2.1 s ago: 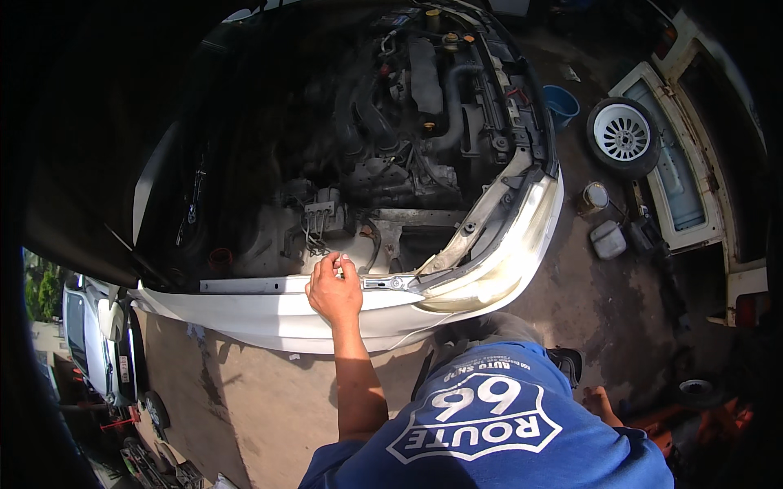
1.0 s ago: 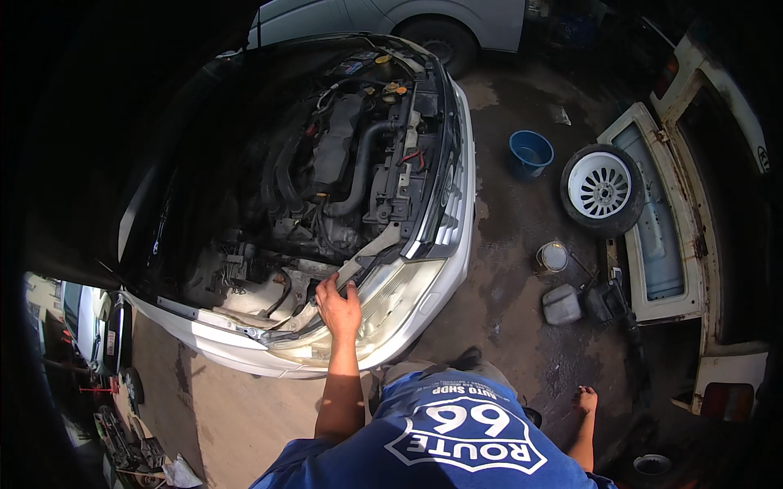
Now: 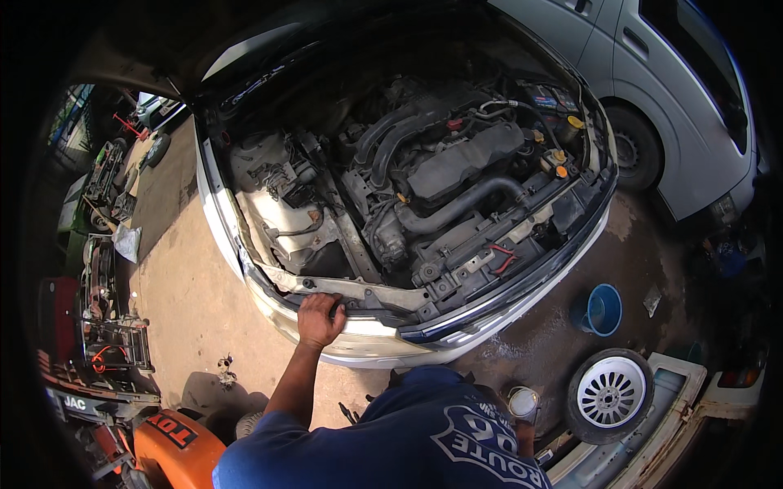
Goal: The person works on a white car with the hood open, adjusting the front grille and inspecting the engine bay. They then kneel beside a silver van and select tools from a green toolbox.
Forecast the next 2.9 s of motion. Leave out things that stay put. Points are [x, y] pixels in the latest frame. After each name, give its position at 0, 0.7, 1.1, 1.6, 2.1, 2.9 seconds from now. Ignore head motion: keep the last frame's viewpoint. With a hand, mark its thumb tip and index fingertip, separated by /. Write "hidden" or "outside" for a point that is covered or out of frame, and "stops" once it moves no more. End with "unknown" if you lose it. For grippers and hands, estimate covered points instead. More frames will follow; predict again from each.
left hand: [339, 306]/[336, 297] [584, 278]/[584, 276] [642, 234]/[640, 229] [661, 192]/[659, 188] [638, 170]/[631, 170] [631, 161]/[628, 173]
right hand: [506, 430]/[510, 427] [553, 337]/[549, 336] [625, 360]/[624, 361] [630, 295]/[628, 294] [659, 200]/[657, 202] [635, 154]/[635, 157]

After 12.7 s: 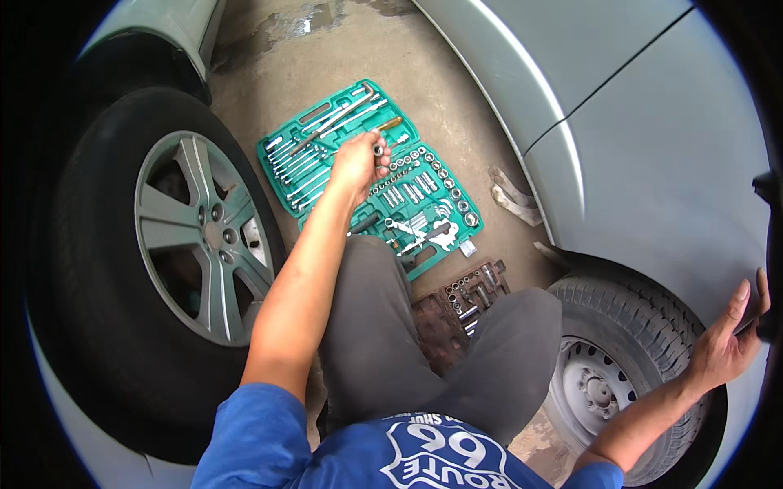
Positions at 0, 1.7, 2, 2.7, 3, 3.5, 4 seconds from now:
chrome deep socket: [378, 149] [319, 217] [484, 225] [539, 242] [525, 246] [495, 254] [497, 262]
left hand: [381, 134]/[393, 141] [314, 210]/[326, 211] [471, 237]/[479, 210] [567, 279]/[555, 239] [574, 289]/[564, 264] [564, 315]/[557, 300] [564, 319]/[559, 303]

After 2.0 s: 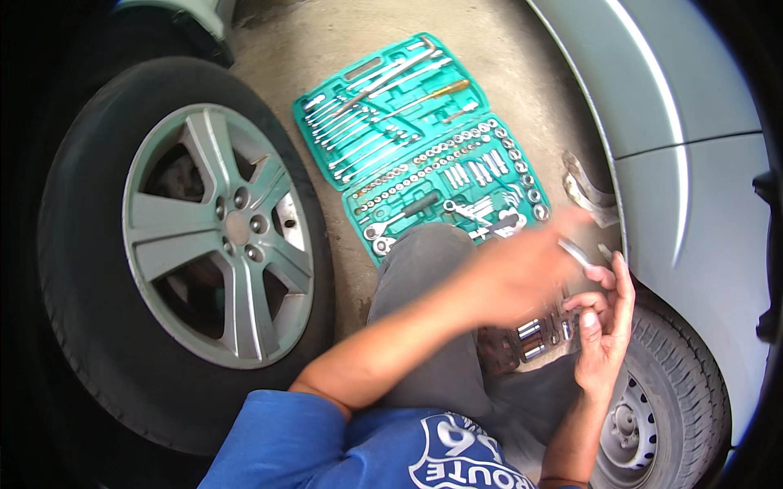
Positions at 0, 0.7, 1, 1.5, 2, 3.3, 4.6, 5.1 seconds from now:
chrome deep socket: [575, 253] [618, 267] [600, 264] [565, 263] [565, 272] [528, 180] stops
left hand: [559, 267]/[570, 229] [637, 318]/[635, 269] [642, 333]/[639, 302] [625, 359]/[621, 337] [623, 362]/[623, 341] [660, 317]/[652, 299] [663, 330]/[650, 313] [662, 323]/[649, 310]
right hand: [594, 312]/[612, 268] [643, 301]/[634, 256] [613, 270]/[606, 258] [562, 259]/[565, 258] [576, 256]/[568, 260] [528, 188]/[532, 175] [524, 189]/[533, 172] [523, 189]/[525, 186]

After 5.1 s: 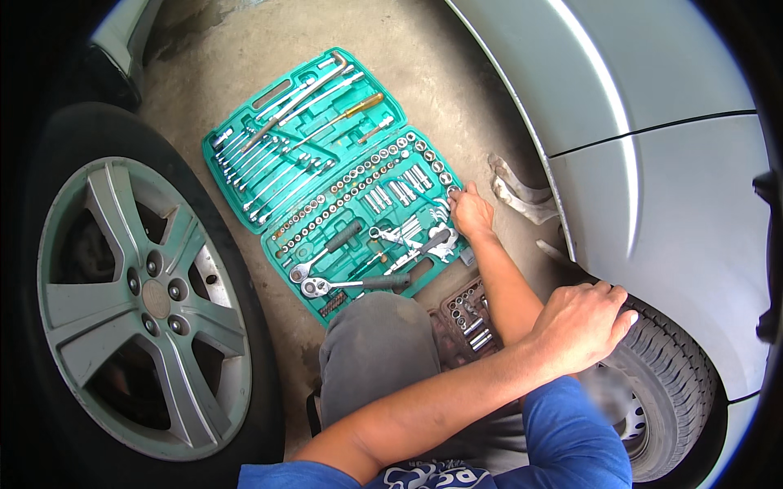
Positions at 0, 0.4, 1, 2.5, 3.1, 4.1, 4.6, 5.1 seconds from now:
chrome deep socket: [454, 192] [465, 208] [472, 200] hidden hidden hidden hidden hidden
chrome combination wrench: [395, 237] [395, 237] [395, 237] [395, 237] [402, 239] [563, 232] [254, 191] [268, 187]
left hand: [627, 316]/[611, 305] [620, 311]/[605, 299] [613, 313]/[600, 293] [600, 321]/[587, 307] [608, 330]/[596, 314] [533, 224]/[531, 219] [263, 172]/[264, 166] [277, 170]/[281, 161]
right hand: [450, 201]/[451, 197] [465, 218]/[468, 202] [474, 206]/[483, 196] [456, 225]/[458, 223] [446, 257]/[450, 237] [583, 267]/[597, 231] [537, 302]/[541, 281] [529, 299]/[533, 280]

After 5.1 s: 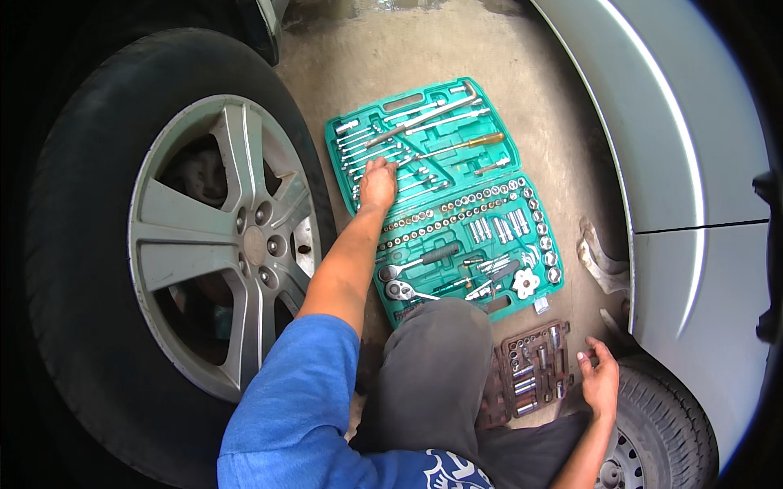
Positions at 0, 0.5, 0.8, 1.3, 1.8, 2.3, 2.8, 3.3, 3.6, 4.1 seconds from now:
chrome combination wrench: [378, 186] [373, 181] [377, 175] [375, 178] [381, 170] [377, 178] [379, 178] [385, 179] [380, 174] [380, 174]
left hand: [391, 173]/[397, 166] [387, 177]/[393, 168] [389, 176]/[395, 165] [389, 177]/[393, 168] [395, 175]/[402, 165] [388, 177]/[395, 168] [388, 177]/[388, 174] [392, 191]/[381, 176] [396, 189]/[384, 174] [508, 200]/[495, 178]
right hand: [583, 358]/[591, 342] [578, 358]/[588, 342] [576, 356]/[584, 340] [579, 357]/[588, 340] [575, 357]/[584, 340] [576, 355]/[585, 339] [575, 355]/[584, 337] [577, 353]/[586, 338] [575, 353]/[584, 339] [571, 358]/[572, 356]

